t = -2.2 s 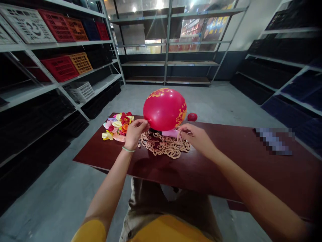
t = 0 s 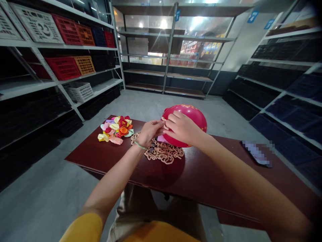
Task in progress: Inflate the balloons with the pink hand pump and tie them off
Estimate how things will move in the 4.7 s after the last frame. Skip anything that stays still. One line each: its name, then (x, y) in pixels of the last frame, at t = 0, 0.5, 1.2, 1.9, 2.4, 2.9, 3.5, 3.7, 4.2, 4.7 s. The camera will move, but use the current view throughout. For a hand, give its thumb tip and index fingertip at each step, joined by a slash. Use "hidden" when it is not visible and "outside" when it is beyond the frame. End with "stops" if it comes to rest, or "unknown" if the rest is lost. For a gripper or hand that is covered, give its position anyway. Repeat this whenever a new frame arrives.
red balloon with gold pattern: (186, 125) (187, 127) (182, 127) (181, 128) (182, 128) (180, 127) (186, 130) (185, 132) (181, 138) (180, 135)
short beige rope piece: (164, 122) (167, 127) (175, 128) (174, 131) (168, 131) (170, 124) (168, 135) (168, 136) (165, 131) (162, 129)
left hand: (166, 121)/(165, 123) (165, 121)/(163, 124) (169, 133)/(172, 132) (174, 135)/(171, 143) (173, 133)/(170, 143) (167, 127)/(169, 132) (169, 132)/(166, 133) (169, 134)/(166, 134) (167, 130)/(165, 132) (161, 129)/(160, 128)
right hand: (165, 131)/(166, 129) (172, 135)/(174, 140) (183, 126)/(184, 131) (173, 124)/(183, 130) (167, 124)/(176, 131) (184, 120)/(177, 122) (173, 127)/(171, 129) (169, 130)/(170, 132) (170, 129)/(170, 130) (167, 128)/(168, 131)

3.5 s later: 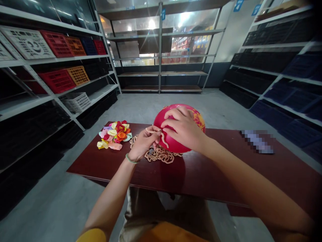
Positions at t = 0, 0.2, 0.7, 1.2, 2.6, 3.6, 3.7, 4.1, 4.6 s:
red balloon with gold pattern: (179, 128) (178, 130) (175, 136) (174, 134) (175, 126) (173, 115) stops
short beige rope piece: (162, 136) (162, 137) (158, 132) (155, 130) (162, 133) (165, 132) (165, 133) (168, 134) (169, 136)
left hand: (162, 132)/(160, 133) (163, 134)/(160, 135) (160, 130)/(159, 133) (155, 130)/(154, 129) (159, 132)/(158, 129) (165, 133)/(163, 132) (165, 134)/(164, 133) (166, 134)/(167, 134) (167, 136)/(168, 135)
right hand: (165, 127)/(164, 129) (163, 130)/(163, 132) (163, 129)/(164, 131) (160, 129)/(161, 131) (164, 127)/(161, 127) (168, 133)/(167, 133) (169, 134)/(167, 135) (173, 132)/(170, 130) (172, 135)/(169, 134)

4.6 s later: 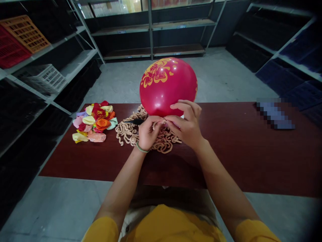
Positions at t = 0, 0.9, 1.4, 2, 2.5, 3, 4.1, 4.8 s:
red balloon with gold pattern: (168, 88) (169, 86) (168, 87) (168, 87) (172, 86) (168, 86) (182, 60) (142, 100)
short beige rope piece: (164, 122) (163, 120) (166, 122) (165, 123) (164, 119) (164, 118) (183, 108) hidden
left hand: (162, 122)/(162, 120) (162, 119)/(162, 118) (165, 121)/(166, 123) (165, 120)/(165, 123) (160, 117)/(159, 120) (156, 115)/(155, 118) (178, 124)/(180, 111) (128, 119)/(132, 115)
right hand: (168, 121)/(164, 120) (167, 118)/(166, 117) (172, 121)/(170, 120) (170, 119)/(167, 117) (173, 119)/(172, 121) (174, 120)/(172, 123) (189, 91)/(218, 74) (157, 89)/(155, 88)

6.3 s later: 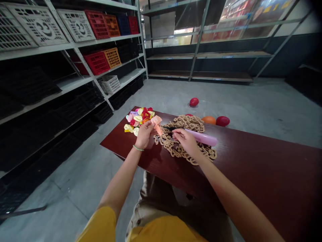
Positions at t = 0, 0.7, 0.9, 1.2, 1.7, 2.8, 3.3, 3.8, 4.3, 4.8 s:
pink hand pump: (197, 136) (197, 136) (197, 136) (197, 136) (193, 135) (194, 135) (194, 135) (193, 134) (190, 136) (189, 137)
peach balloon: (156, 122) (173, 131) (174, 134) (173, 133) (172, 117) (163, 117) (164, 117) (167, 117) (163, 116) (167, 109)
left hand: (155, 123)/(156, 123) (169, 128)/(172, 132) (173, 133)/(177, 139) (173, 130)/(175, 131) (175, 116)/(175, 115) (164, 116)/(164, 115) (165, 116)/(166, 115) (170, 116)/(170, 116) (166, 112)/(171, 115) (171, 105)/(173, 111)
right hand: (175, 133)/(172, 133) (179, 135)/(177, 135) (179, 135)/(177, 135) (180, 136)/(177, 138) (196, 136)/(193, 127) (201, 144)/(197, 131) (201, 143)/(196, 131) (199, 143)/(195, 131) (194, 146)/(192, 131) (191, 148)/(192, 132)

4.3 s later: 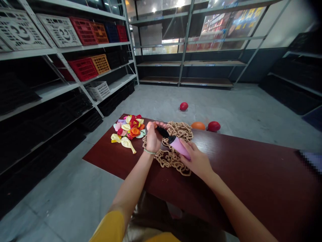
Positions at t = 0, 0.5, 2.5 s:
pink hand pump: (178, 145) (178, 146) (178, 152)
peach balloon: (150, 125) (153, 118) (161, 113)
left hand: (153, 121)/(158, 124) (157, 114)/(160, 120) (165, 116)/(166, 121)
right hand: (182, 154)/(180, 139) (180, 157)/(180, 140) (176, 157)/(176, 145)

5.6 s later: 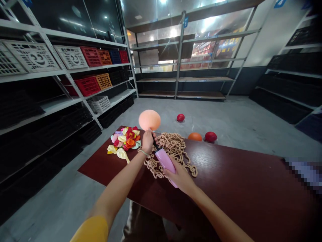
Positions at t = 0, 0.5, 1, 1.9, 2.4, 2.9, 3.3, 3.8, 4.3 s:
pink hand pump: (165, 161) (168, 160) (164, 162) (166, 160) (190, 184) (182, 185) (171, 170) (177, 183) (179, 186)
peach balloon: (149, 120) (151, 118) (127, 115) (141, 123) (145, 129) (150, 131) (148, 131) (149, 130) (145, 128)
left hand: (149, 126)/(150, 130) (153, 126)/(156, 133) (136, 124)/(140, 129) (145, 133)/(149, 138) (153, 136)/(156, 142) (158, 141)/(159, 146) (157, 142)/(158, 147) (156, 140)/(158, 145) (153, 138)/(155, 143)

